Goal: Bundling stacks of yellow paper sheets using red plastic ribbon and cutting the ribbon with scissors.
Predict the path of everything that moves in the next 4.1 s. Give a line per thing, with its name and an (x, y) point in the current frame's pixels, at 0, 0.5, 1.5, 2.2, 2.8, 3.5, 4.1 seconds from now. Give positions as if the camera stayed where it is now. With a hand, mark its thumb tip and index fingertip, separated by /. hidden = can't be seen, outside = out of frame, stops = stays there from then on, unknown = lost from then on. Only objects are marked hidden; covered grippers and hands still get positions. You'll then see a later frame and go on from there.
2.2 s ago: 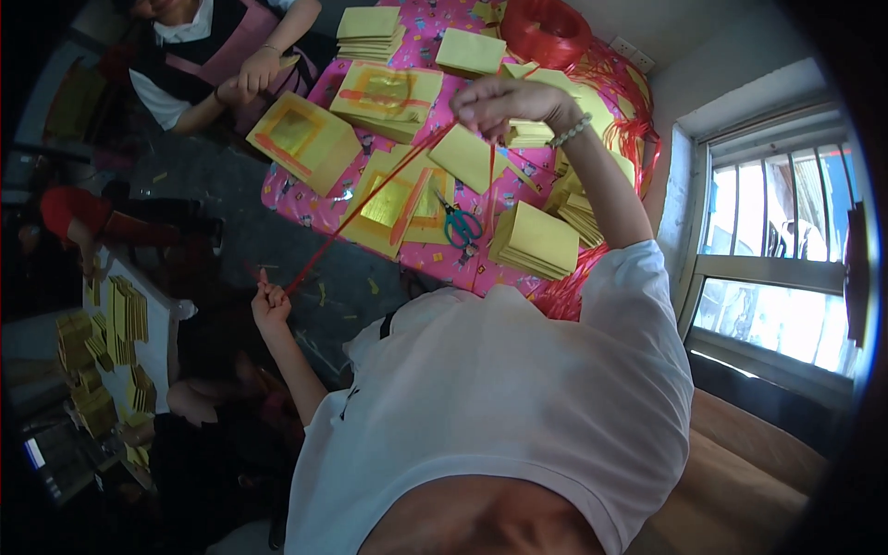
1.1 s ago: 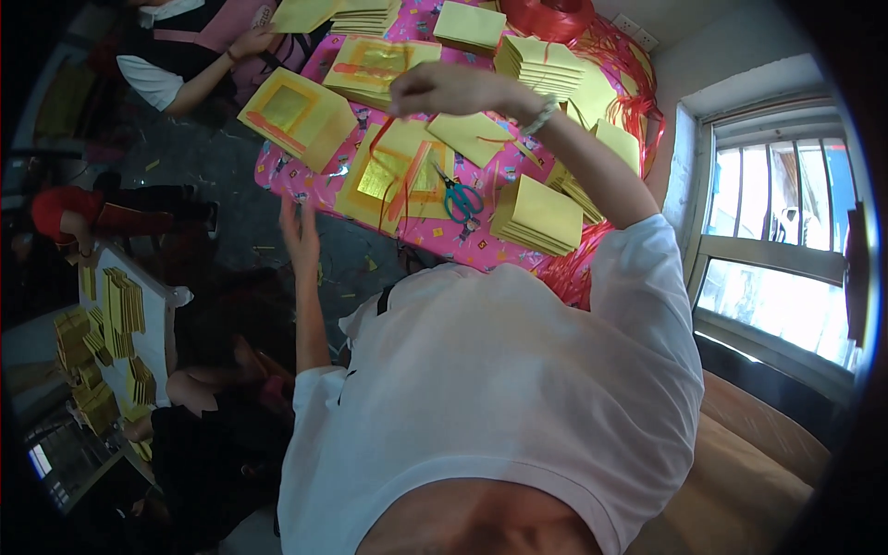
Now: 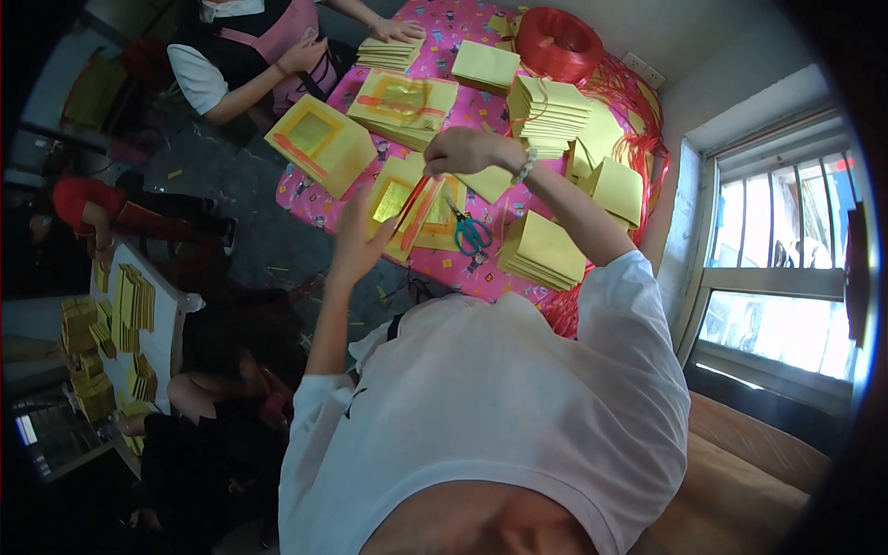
bunch of red plastic ribbon strands: (413, 194) (402, 160) (317, 237) (388, 232) (400, 217) (404, 183) (416, 165)
left hand: (386, 222)/(364, 189) (402, 169)/(408, 169) (186, 247)/(191, 257) (386, 229)/(373, 201) (303, 314)/(300, 314) (378, 202)/(376, 197) (423, 172)/(419, 159)
right hand: (429, 172)/(439, 172) (434, 138)/(437, 138) (426, 222)/(437, 235) (381, 220)/(404, 222) (447, 172)/(467, 179) (445, 170)/(461, 180) (420, 158)/(433, 167)

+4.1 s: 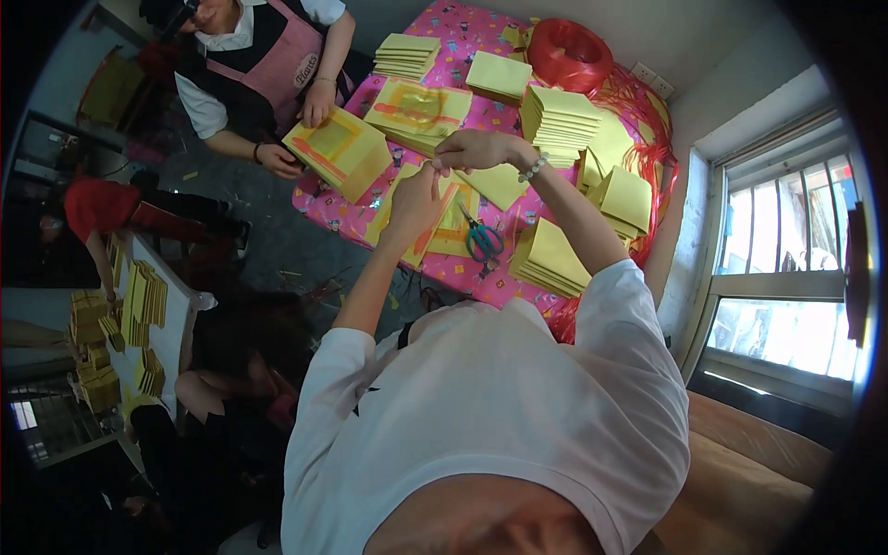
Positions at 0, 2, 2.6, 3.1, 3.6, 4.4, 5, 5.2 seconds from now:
bunch of red plastic ribbon strands: (433, 169) (392, 231) (395, 216) (399, 219) (409, 209) (440, 196) (423, 173) (435, 162)
left hand: (439, 177)/(436, 164) (349, 248)/(344, 244) (317, 286)/(321, 287) (404, 209)/(390, 184) (354, 248)/(357, 243) (433, 212)/(432, 201) (426, 175)/(434, 181) (440, 166)/(447, 166)
right hand: (437, 163)/(449, 172) (397, 217)/(412, 220) (441, 178)/(456, 186) (400, 208)/(414, 210) (459, 179)/(475, 189) (457, 180)/(468, 187) (464, 150)/(462, 149) (448, 138)/(440, 140)

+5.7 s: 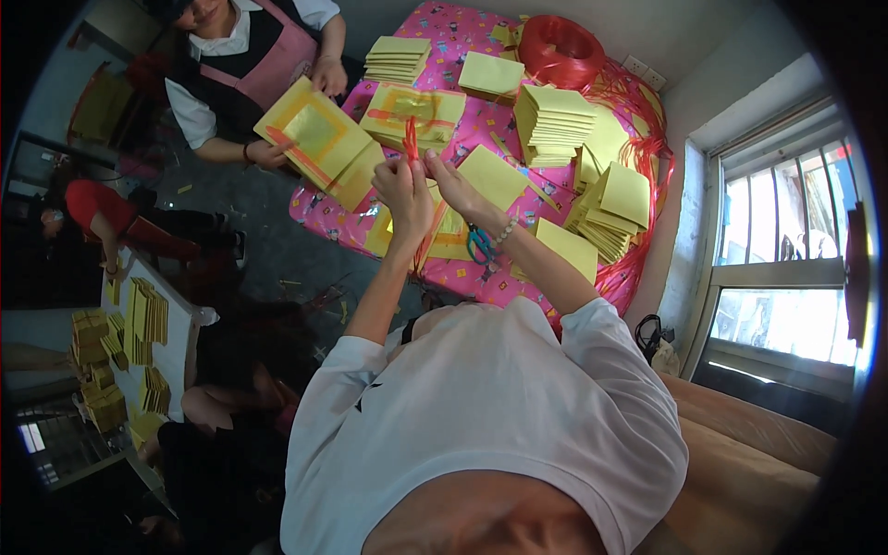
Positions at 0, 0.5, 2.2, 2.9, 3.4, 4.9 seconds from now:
bunch of red plastic ribbon strands: (413, 173) (362, 236) (415, 232) (422, 228) (431, 204) (449, 164)
left hand: (419, 164)/(415, 159) (266, 236)/(269, 243) (423, 235)/(421, 227) (393, 256)/(369, 226) (428, 218)/(422, 210) (455, 180)/(453, 173)
right hand: (433, 150)/(409, 164) (440, 220)/(456, 235) (412, 225)/(432, 230) (432, 211)/(445, 215) (452, 199)/(468, 203) (456, 141)/(445, 144)

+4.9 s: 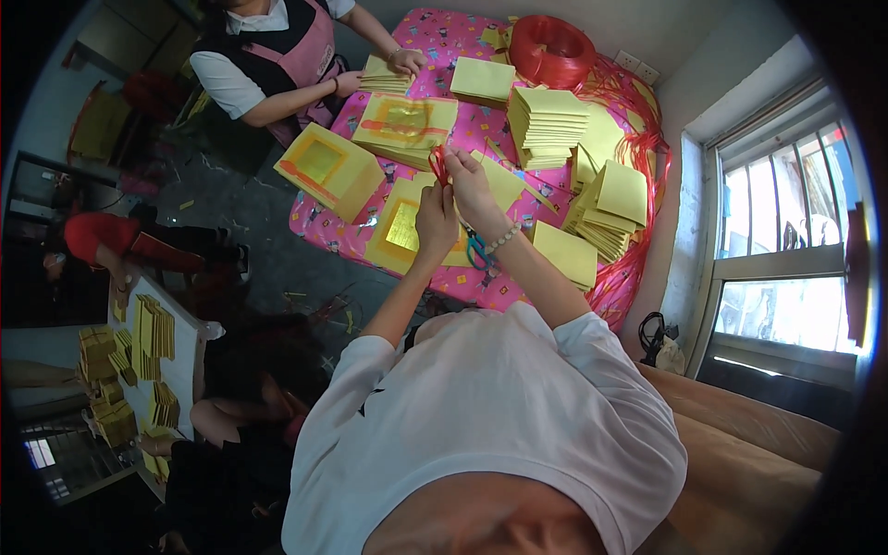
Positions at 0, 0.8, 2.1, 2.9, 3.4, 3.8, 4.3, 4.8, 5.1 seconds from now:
bunch of red plastic ribbon strands: (441, 173) (341, 253) (400, 253) (404, 242) (416, 228) (421, 226) (427, 228) (422, 209) (433, 194)
left hand: (448, 189)/(446, 182) (253, 223)/(267, 225) (338, 286)/(338, 290) (353, 282)/(355, 280) (361, 288)/(347, 274) (415, 236)/(410, 221) (420, 237)/(411, 220) (428, 213)/(432, 212) (443, 201)/(449, 201)
right hand: (447, 150)/(436, 153) (394, 254)/(402, 280) (435, 229)/(454, 234) (450, 212)/(468, 219) (440, 208)/(451, 213) (431, 219)/(440, 219) (451, 207)/(465, 209) (456, 193)/(462, 192) (440, 189)/(433, 191)

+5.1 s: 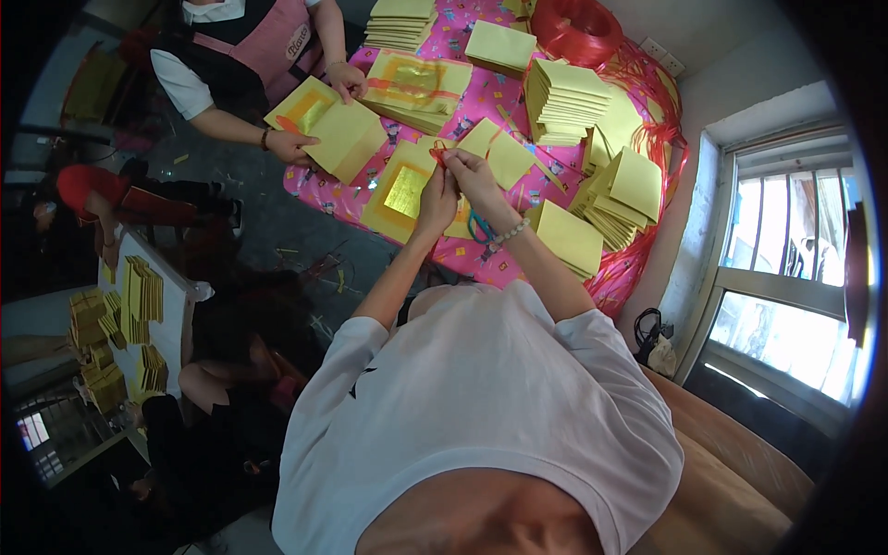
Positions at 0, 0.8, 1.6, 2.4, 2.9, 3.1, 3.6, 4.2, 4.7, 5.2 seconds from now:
bunch of red plastic ribbon strands: (440, 160) (395, 219) (426, 216) (429, 207) (436, 205) (435, 202) (427, 195) (452, 168) (436, 155) (453, 136)
left hand: (450, 168)/(455, 168) (281, 242)/(280, 249) (416, 227)/(416, 209) (428, 218)/(423, 199) (380, 258)/(370, 237) (431, 212)/(420, 184) (372, 231)/(374, 224) (463, 190)/(445, 152) (436, 164)/(439, 161) (456, 151)/(452, 139)
right hand: (447, 155)/(440, 157) (477, 196)/(491, 211) (435, 208)/(452, 214) (425, 203)/(446, 210) (458, 182)/(469, 191) (435, 197)/(448, 202) (474, 173)/(487, 181) (451, 173)/(457, 178) (492, 138)/(495, 146) (467, 115)/(459, 113)

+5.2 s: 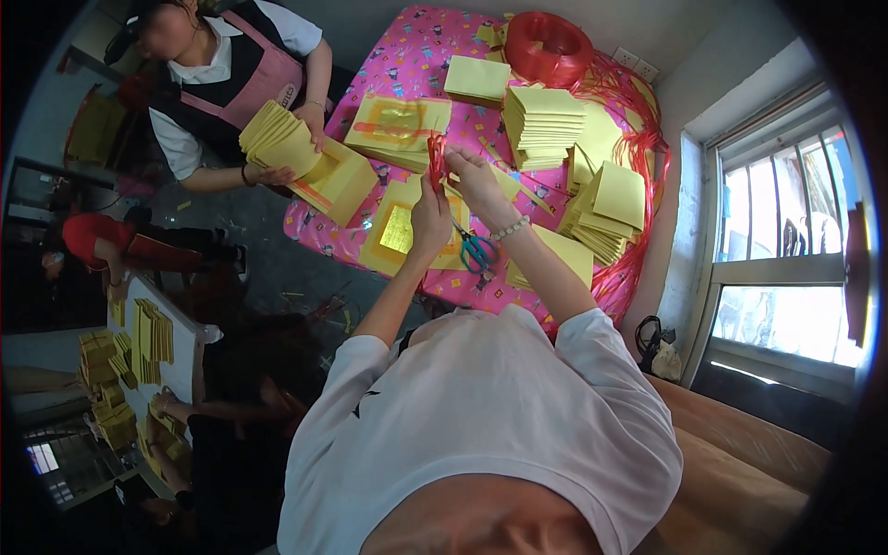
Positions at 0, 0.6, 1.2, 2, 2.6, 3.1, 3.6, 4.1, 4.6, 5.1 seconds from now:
bunch of red plastic ribbon strands: (437, 173) (394, 167) (372, 268) (413, 245) (418, 246) (412, 247) (422, 235) (416, 240) (429, 217) (422, 193)
left hand: (441, 188)/(437, 177) (400, 176)/(405, 174) (271, 291)/(275, 298) (380, 275)/(381, 270) (423, 251)/(408, 228) (346, 302)/(344, 298) (420, 244)/(416, 237) (381, 277)/(378, 274) (433, 219)/(425, 212) (427, 195)/(435, 192)
right hand: (448, 152)/(440, 151) (430, 161)/(420, 157) (442, 234)/(456, 245) (434, 238)/(451, 242) (418, 240)/(432, 239) (460, 214)/(475, 220) (428, 230)/(440, 232) (458, 207)/(471, 212) (434, 212)/(447, 206) (426, 182)/(419, 183)

